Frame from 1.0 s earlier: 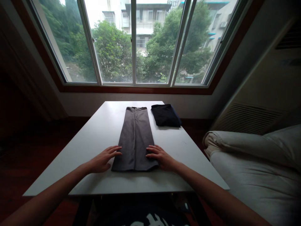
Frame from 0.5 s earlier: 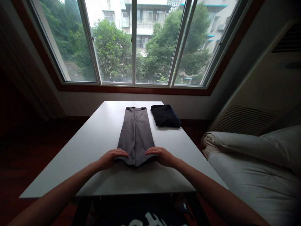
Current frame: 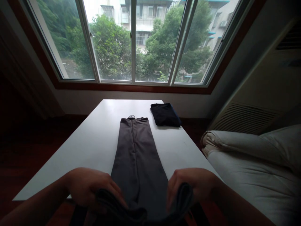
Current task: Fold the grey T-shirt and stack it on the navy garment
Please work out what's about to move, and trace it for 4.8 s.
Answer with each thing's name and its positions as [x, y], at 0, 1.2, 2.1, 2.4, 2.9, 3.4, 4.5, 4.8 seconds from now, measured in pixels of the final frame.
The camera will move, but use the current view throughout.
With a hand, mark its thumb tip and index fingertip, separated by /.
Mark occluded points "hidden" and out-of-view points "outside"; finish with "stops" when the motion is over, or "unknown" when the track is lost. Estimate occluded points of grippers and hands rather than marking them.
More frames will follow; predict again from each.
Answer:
grey T-shirt: [138, 166] [137, 143] [136, 142] [136, 143] [135, 147] [134, 152] stops
left hand: outside/[132, 214] [122, 135]/[123, 132] [116, 159]/[122, 156] [115, 163]/[120, 161] [113, 168]/[116, 171] [113, 162]/[115, 166] [123, 129]/[122, 125] [133, 136]/[132, 130]
right hand: [182, 212]/[168, 211] [149, 135]/[149, 131] [164, 160]/[156, 157] [156, 163]/[151, 160] [160, 170]/[156, 169] [161, 145]/[159, 146] [146, 127]/[145, 125] [136, 136]/[135, 130]

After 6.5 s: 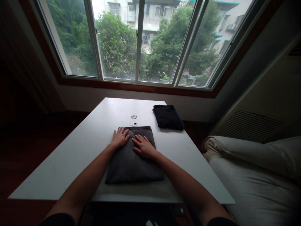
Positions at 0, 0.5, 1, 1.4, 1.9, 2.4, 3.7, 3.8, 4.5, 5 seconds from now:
grey T-shirt: [135, 154] [135, 154] [135, 154] [135, 154] [136, 137] [135, 139] [136, 136] [136, 134] [172, 155] [178, 93]
left hand: [130, 136]/[129, 130] [138, 146]/[139, 137] [123, 135]/[120, 128] [122, 141]/[125, 134] [122, 130]/[122, 122] [135, 140]/[134, 133] [122, 150]/[127, 149] [122, 147]/[126, 145] [148, 97]/[144, 98] [163, 100]/[164, 100]
right hand: [133, 148]/[132, 138] [143, 139]/[144, 133] [148, 141]/[148, 136] [150, 143]/[146, 139] [152, 132]/[149, 128] [137, 144]/[137, 136] [155, 155]/[149, 149] [156, 153]/[150, 149] [197, 98]/[194, 100] [196, 101]/[194, 99]

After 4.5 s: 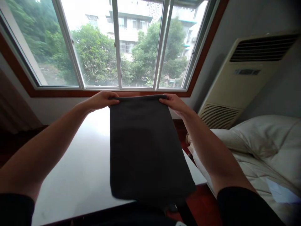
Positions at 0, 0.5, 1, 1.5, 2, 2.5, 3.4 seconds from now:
grey T-shirt: [147, 149] [152, 96] [149, 117] stops
left hand: [120, 103]/[119, 103] [141, 104]/[141, 103] [134, 137]/[135, 133] [117, 143]/[117, 138] [122, 148]/[125, 148] [122, 147]/[124, 140] [117, 141]/[118, 135]
right hand: [157, 100]/[158, 101] [167, 101]/[166, 100] [154, 123]/[155, 119] [129, 142]/[128, 137] [127, 149]/[125, 144] [127, 147]/[124, 142] [123, 141]/[121, 135]

